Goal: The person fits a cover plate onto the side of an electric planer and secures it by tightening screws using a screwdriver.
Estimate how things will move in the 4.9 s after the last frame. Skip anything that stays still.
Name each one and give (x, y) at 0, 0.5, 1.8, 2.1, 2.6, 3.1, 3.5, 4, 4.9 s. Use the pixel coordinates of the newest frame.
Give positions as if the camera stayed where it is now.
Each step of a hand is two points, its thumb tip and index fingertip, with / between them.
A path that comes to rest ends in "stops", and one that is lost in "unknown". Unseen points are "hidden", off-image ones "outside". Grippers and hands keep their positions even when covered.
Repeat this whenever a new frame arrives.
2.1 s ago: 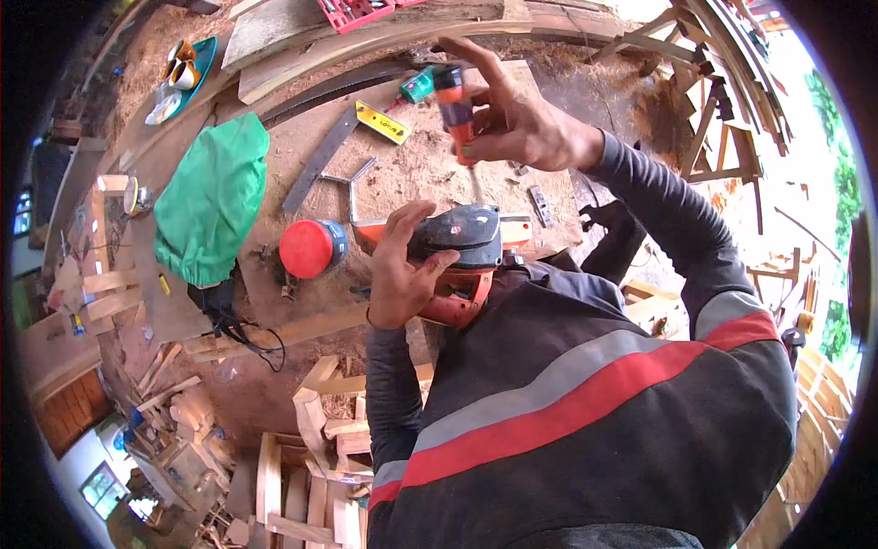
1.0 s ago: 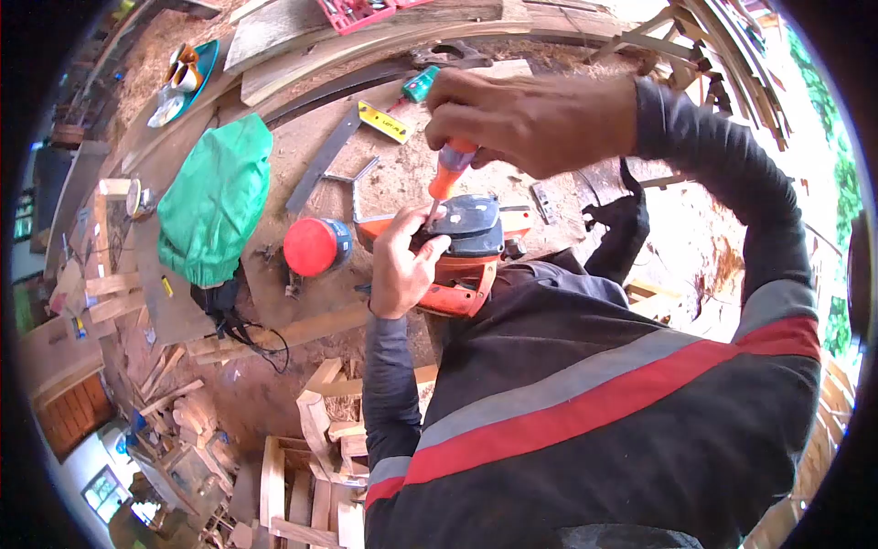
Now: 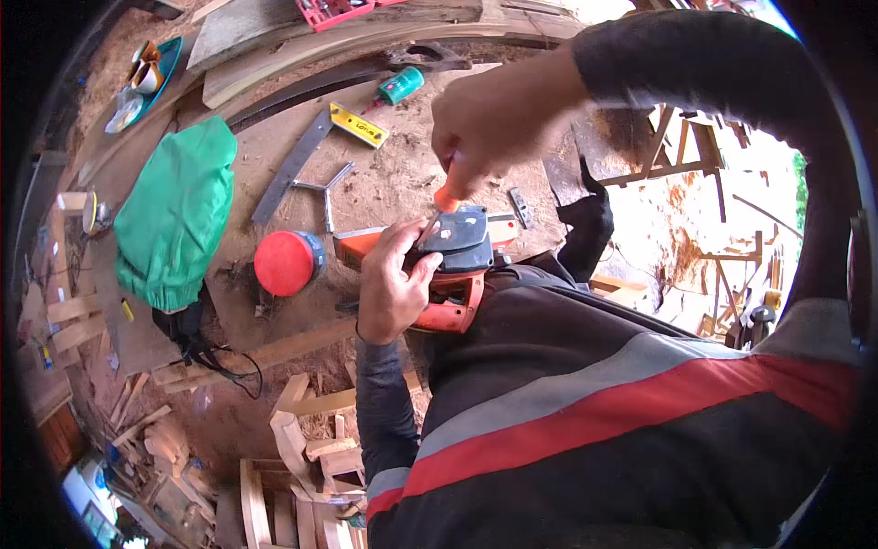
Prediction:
orange-handled screwdriver: (449, 194) (434, 206) (441, 226) (495, 172) (554, 168) (549, 177) (552, 172) (558, 165) (548, 150)
orange and black electric planer: (443, 258) (448, 259) (455, 261) (458, 260) (473, 260) (465, 262) (459, 260) (469, 256) (470, 256)
left hand: (435, 256)/(430, 227) (428, 234)/(430, 226) (428, 243)/(430, 238) (464, 253)/(443, 214) (487, 240)/(490, 210) (483, 236)/(489, 212) (485, 220)/(490, 201) (506, 202)/(495, 197) (508, 199)/(501, 200)
right hand: (455, 201)/(466, 170) (455, 191)/(435, 172) (447, 199)/(448, 175) (515, 173)/(512, 151) (573, 167)/(551, 170) (565, 174)/(556, 174) (559, 170)/(552, 142) (556, 157)/(548, 129) (559, 159)/(546, 132)

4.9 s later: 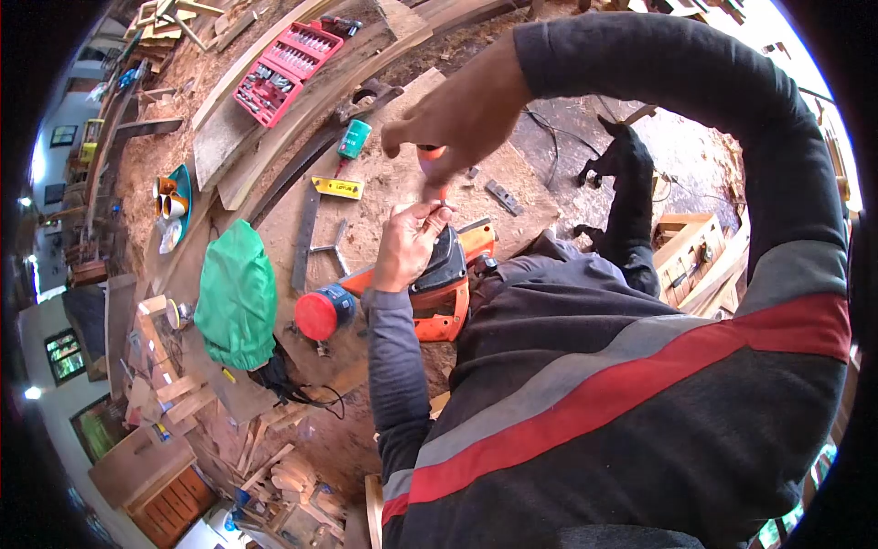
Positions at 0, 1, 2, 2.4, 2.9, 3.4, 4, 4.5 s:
orange-handled screwdriver: (434, 165) (429, 161) (435, 177) (436, 178) (428, 178) (430, 184) (438, 203) (446, 199)
orange and black electric planer: (434, 273) (433, 271) (437, 271) (437, 272) (438, 271) (438, 273) (432, 280) (418, 283)
left hand: (449, 211)/(450, 212) (446, 210)/(451, 215) (443, 207)/(452, 215) (442, 206)/(450, 214) (438, 207)/(447, 215) (440, 207)/(450, 214) (460, 240)/(454, 219) (452, 244)/(441, 223)
right hand: (444, 169)/(429, 148) (420, 162)/(419, 145) (430, 161)/(438, 145) (426, 160)/(430, 137) (415, 173)/(405, 166) (422, 166)/(396, 168) (447, 187)/(435, 172) (447, 197)/(465, 181)

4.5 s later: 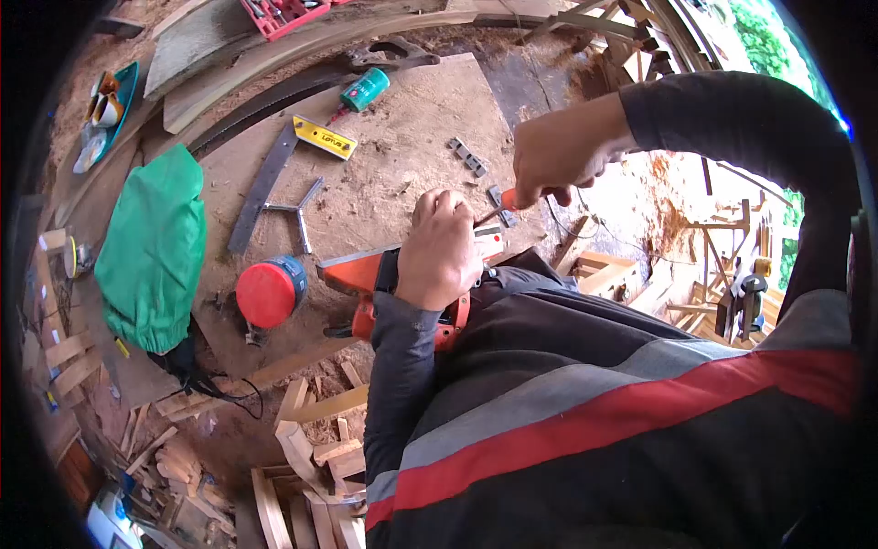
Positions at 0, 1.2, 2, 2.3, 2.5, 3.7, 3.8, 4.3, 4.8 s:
orange-handled screwdriver: (512, 199) (513, 187) (510, 136) (404, 182) (394, 188) (379, 217) (376, 221) (378, 194) (451, 204)
orange and black electric planer: (423, 279) (423, 266) (438, 277) (435, 296) (424, 302) (426, 289) (424, 284) (427, 278) (436, 285)
left hand: (474, 244)/(469, 218) (472, 245)/(456, 209) (468, 278)/(394, 256) (455, 311)/(382, 287) (445, 317)/(369, 304) (447, 304)/(371, 283) (445, 300)/(370, 279) (442, 293)/(370, 271) (386, 265)/(384, 248)
right hand: (518, 198)/(538, 188) (509, 189)/(521, 189) (513, 167)/(521, 156) (403, 197)/(409, 183) (398, 197)/(400, 191) (394, 254)/(397, 238) (397, 256)/(399, 240) (381, 225)/(398, 213) (485, 181)/(458, 181)

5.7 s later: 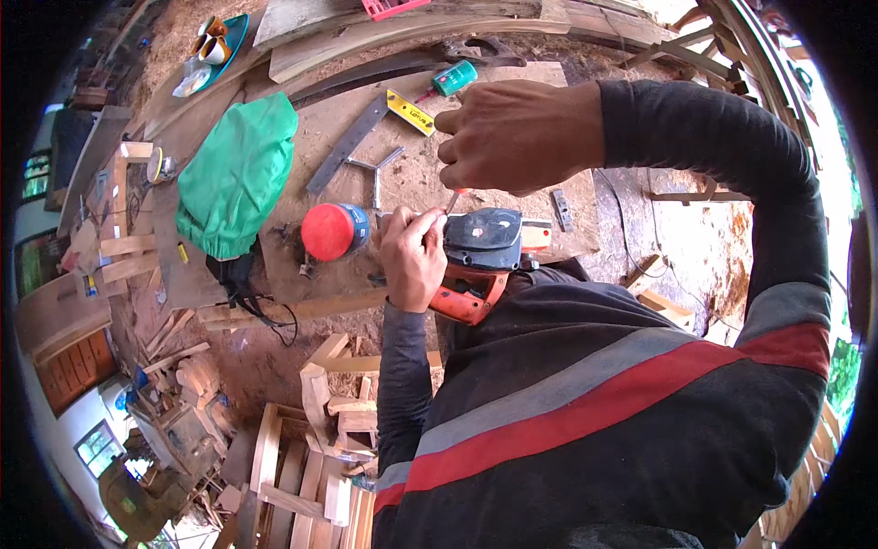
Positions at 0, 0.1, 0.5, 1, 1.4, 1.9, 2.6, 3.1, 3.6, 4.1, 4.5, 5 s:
orange-handled screwdriver: (458, 191) (456, 192) (468, 183) (464, 182) (468, 169) (472, 174) (475, 187) (471, 184) (469, 189) stops
left hand: (441, 222)/(441, 212) (441, 223)/(442, 213) (445, 222)/(445, 213) (438, 222)/(438, 215) (436, 224)/(438, 211) (482, 230)/(444, 213) (484, 231)/(441, 212) (486, 231)/(440, 209) (486, 230)/(441, 207) (495, 237)/(415, 193) stops
right hand: (474, 179)/(471, 167) (478, 177)/(479, 168) (498, 173)/(482, 169) (493, 170)/(478, 143) (475, 165)/(455, 141) (461, 180)/(450, 150) (467, 198)/(449, 174) (462, 198)/(419, 167) (482, 182)/(448, 152) (456, 183)/(443, 156) (490, 176)/(473, 146) (463, 182)/(444, 169)

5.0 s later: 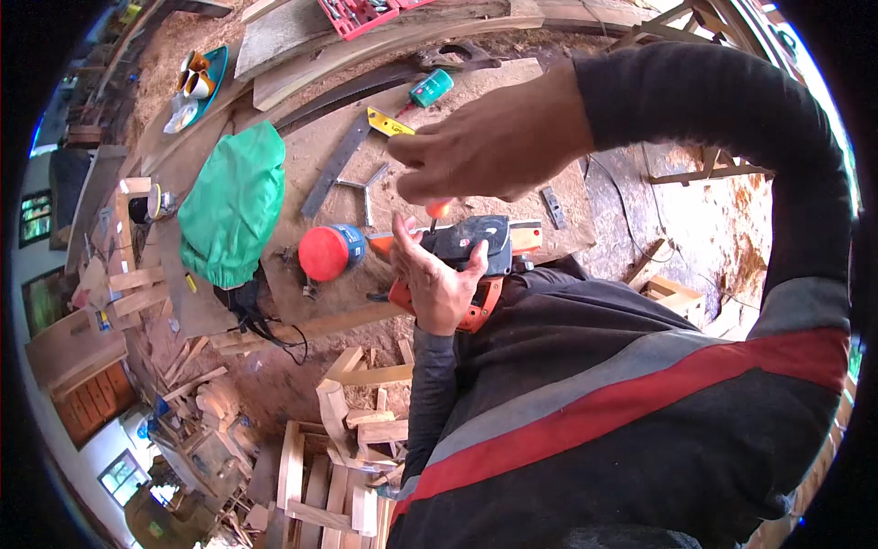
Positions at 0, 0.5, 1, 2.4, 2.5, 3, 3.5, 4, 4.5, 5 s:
orange-handled screwdriver: (438, 207) (440, 190) (431, 205) (455, 174) (501, 137) (457, 179) (415, 233) (404, 227) (397, 235) (423, 193)
orange and black electric planer: (462, 262) (459, 261) (453, 262) (443, 247) (443, 248) (454, 263) (441, 270) stops
left hand: (481, 244)/(395, 212) (479, 242)/(394, 210) (481, 246)/(397, 213) (484, 242)/(406, 213) (481, 248)/(403, 215) (465, 272)/(382, 227) (460, 263)/(368, 228) (460, 263)/(368, 231) (457, 260)/(371, 230) (424, 262)/(404, 240)
right hand: (431, 200)/(412, 189) (463, 192)/(430, 167) (461, 207)/(423, 193) (469, 179)/(497, 183) (505, 165)/(501, 151) (467, 180)/(464, 178) (424, 255)/(419, 242) (422, 248)/(416, 239) (419, 257)/(407, 239) (446, 206)/(407, 185)

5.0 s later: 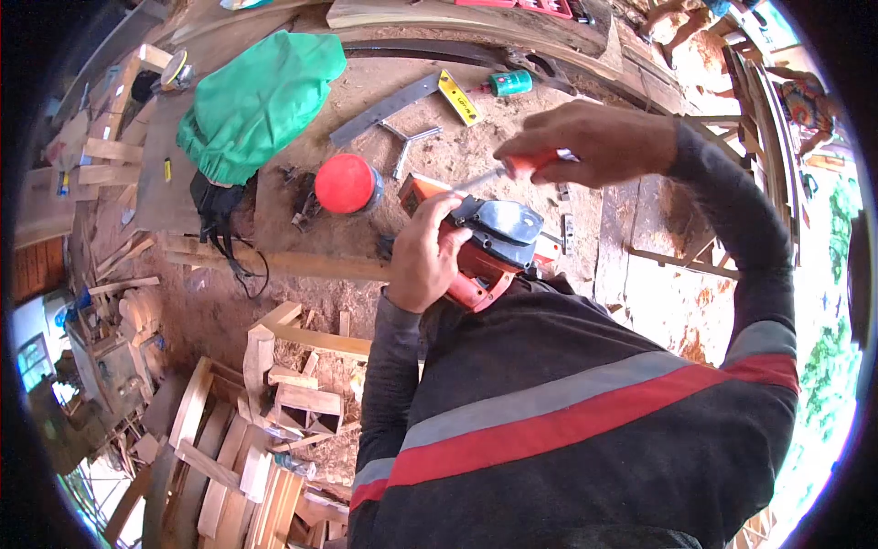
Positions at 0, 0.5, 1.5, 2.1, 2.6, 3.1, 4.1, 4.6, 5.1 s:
orange-handled screwdriver: (519, 165) (503, 188) (499, 190) (546, 175) (525, 177) (533, 171) (523, 176) (514, 177) (521, 171)
left hand: (463, 232)/(455, 202) (458, 217)/(457, 208) (475, 209)/(468, 196) (465, 208)/(460, 193) (474, 206)/(472, 196) stops
right hand: (534, 186)/(506, 150) (539, 182)/(533, 175) (503, 181)/(490, 144) (540, 177)/(524, 140) (532, 171)/(527, 140) (538, 189)/(520, 147) (526, 178)/(510, 140) (507, 165)/(520, 138) (527, 177)/(528, 161)

